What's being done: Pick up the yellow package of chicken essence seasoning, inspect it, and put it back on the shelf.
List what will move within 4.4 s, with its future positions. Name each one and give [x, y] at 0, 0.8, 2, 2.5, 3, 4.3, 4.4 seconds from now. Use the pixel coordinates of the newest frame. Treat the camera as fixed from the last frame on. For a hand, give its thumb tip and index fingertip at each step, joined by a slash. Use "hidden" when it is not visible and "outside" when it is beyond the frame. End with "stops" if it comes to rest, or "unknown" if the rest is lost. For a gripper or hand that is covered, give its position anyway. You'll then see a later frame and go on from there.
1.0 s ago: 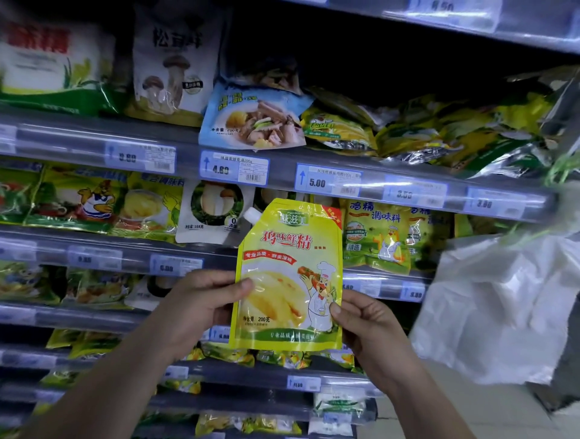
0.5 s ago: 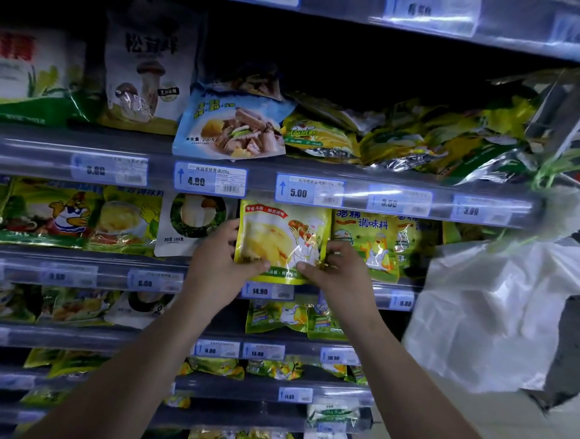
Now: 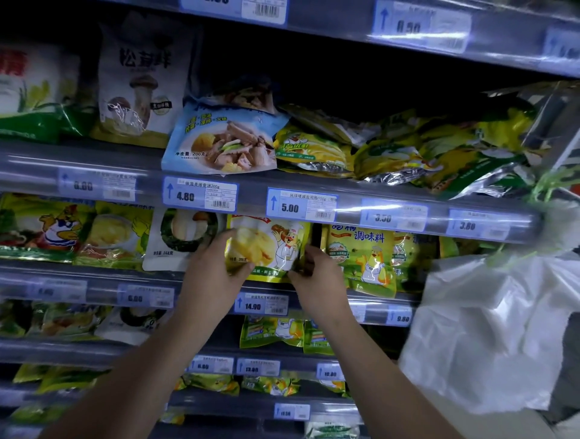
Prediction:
yellow-green chicken essence packet: [361, 253] [363, 253] [327, 330] [320, 381] [330, 387] [383, 285] [381, 278]
left hand: [254, 265]/[237, 230] [357, 258]/[327, 236] [314, 341]/[308, 326] [281, 320]/[287, 321] [276, 302]/[292, 314] [364, 301]/[355, 300] [355, 289]/[350, 294]
right hand: [292, 271]/[295, 254] [378, 271]/[393, 262] [359, 345]/[346, 315] [366, 330]/[358, 338] [377, 330]/[353, 328] [411, 301]/[407, 299] [409, 298]/[402, 288]

